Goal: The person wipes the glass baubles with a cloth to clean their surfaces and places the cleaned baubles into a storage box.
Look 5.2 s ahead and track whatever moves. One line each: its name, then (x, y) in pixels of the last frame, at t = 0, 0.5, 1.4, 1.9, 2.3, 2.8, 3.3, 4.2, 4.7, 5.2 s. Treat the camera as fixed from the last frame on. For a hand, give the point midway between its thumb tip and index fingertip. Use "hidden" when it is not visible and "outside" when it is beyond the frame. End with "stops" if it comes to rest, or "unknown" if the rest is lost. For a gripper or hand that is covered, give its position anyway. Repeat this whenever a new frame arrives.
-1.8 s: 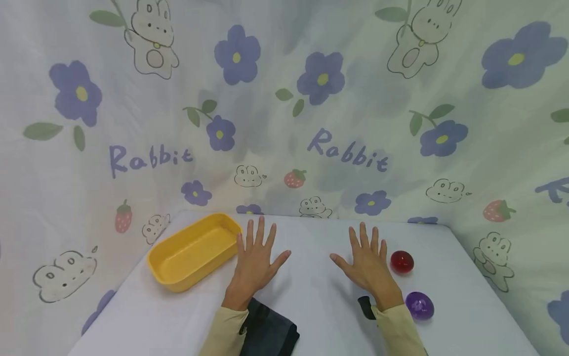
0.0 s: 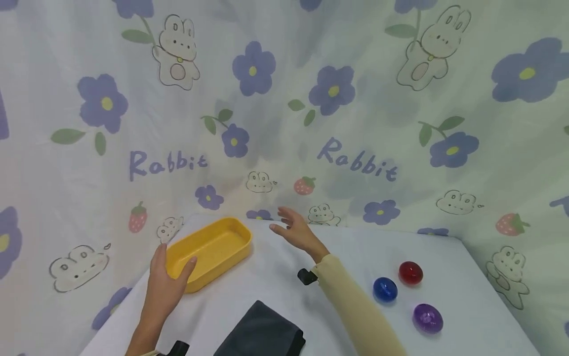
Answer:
yellow plastic storage box: (209, 254) (209, 254) (207, 256) (211, 257) (222, 257) (238, 254) (252, 253) (282, 251) (299, 253) (307, 256)
left hand: (165, 253) (155, 269) (179, 269) (180, 273) (191, 274) (206, 270) (219, 267) (249, 263) (263, 262) (273, 265)
right hand: (264, 218) (250, 229) (234, 237) (233, 250) (241, 250) (255, 250) (269, 252) (299, 257) (315, 263) (325, 268)

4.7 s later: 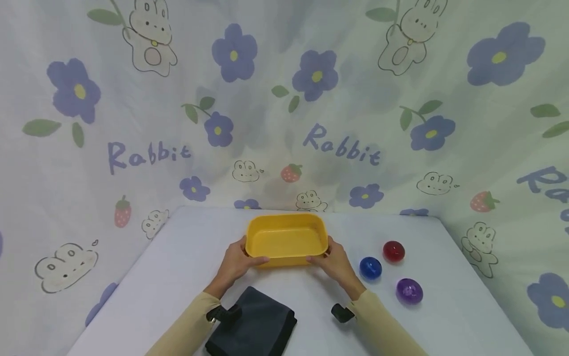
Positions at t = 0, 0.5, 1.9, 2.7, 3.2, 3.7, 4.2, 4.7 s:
yellow plastic storage box: (287, 240) (295, 242) (301, 243) stops
left hand: (252, 251) (262, 253) (266, 252) (266, 251) (266, 251) (267, 251) (263, 250) (239, 264)
right hand: (303, 248) (313, 253) (324, 250) (401, 262) (411, 289) (407, 294) stops

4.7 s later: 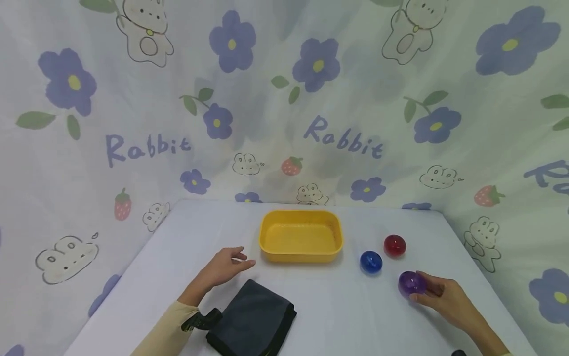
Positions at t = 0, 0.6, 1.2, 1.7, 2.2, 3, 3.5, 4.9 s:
dark gray cloth: (253, 318) (253, 318) (254, 317) (257, 315) (263, 302) (282, 266) (289, 250) (294, 248)
purple glass bauble: (411, 285) (411, 285) (410, 284) (407, 284) (398, 277) (357, 253) (327, 241) (308, 238)
left hand: (239, 258) (231, 296) (237, 304) (239, 293) (245, 277) (263, 246) (275, 230) (286, 234)
right hand: (407, 288) (407, 289) (406, 287) (403, 287) (395, 278) (354, 253) (319, 242) (301, 239)

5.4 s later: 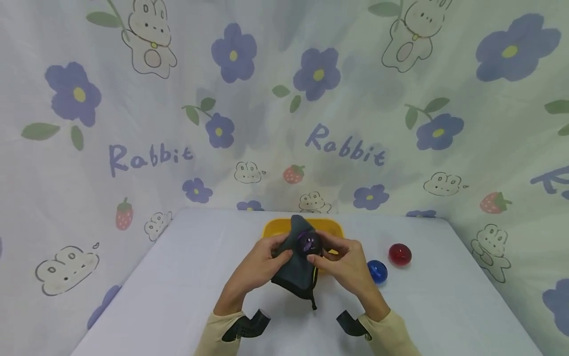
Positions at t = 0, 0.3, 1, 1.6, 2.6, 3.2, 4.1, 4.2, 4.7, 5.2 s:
purple glass bauble: (309, 244) (310, 242) (314, 245) (309, 253) (314, 244) (315, 247) (307, 257) (307, 256) (311, 247) (314, 245)
right hand: (304, 244) (304, 244) (305, 248) (299, 257) (304, 246) (305, 249) (296, 261) (296, 260) (300, 252) (305, 245)

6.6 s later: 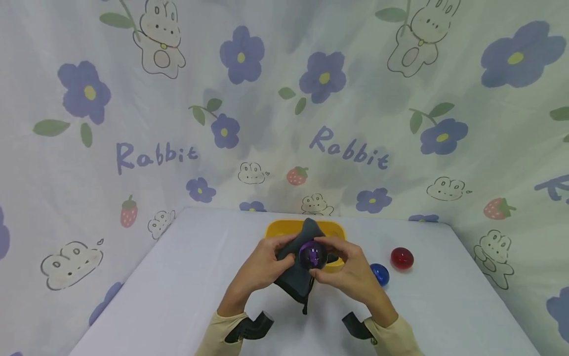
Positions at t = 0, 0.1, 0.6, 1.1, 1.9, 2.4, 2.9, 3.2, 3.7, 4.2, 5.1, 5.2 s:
purple glass bauble: (312, 255) (312, 255) (316, 246) (320, 245) (322, 251) (312, 260) (311, 254) (314, 251) (316, 248) (320, 248) (317, 261) (314, 261)
right hand: (303, 258) (303, 258) (307, 249) (312, 246) (311, 254) (301, 264) (302, 257) (305, 254) (306, 250) (311, 248) (304, 264) (302, 265)

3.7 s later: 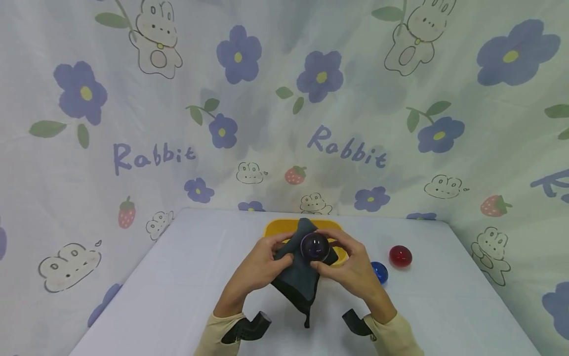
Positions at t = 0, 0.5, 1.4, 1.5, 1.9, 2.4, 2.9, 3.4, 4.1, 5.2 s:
purple glass bauble: (315, 247) (319, 247) (316, 260) (313, 260) (313, 256) (317, 246) (319, 247) (318, 252) (310, 254) (320, 246)
right hand: (305, 249) (310, 247) (303, 263) (301, 264) (302, 258) (308, 248) (309, 247) (306, 254) (301, 257) (311, 246)

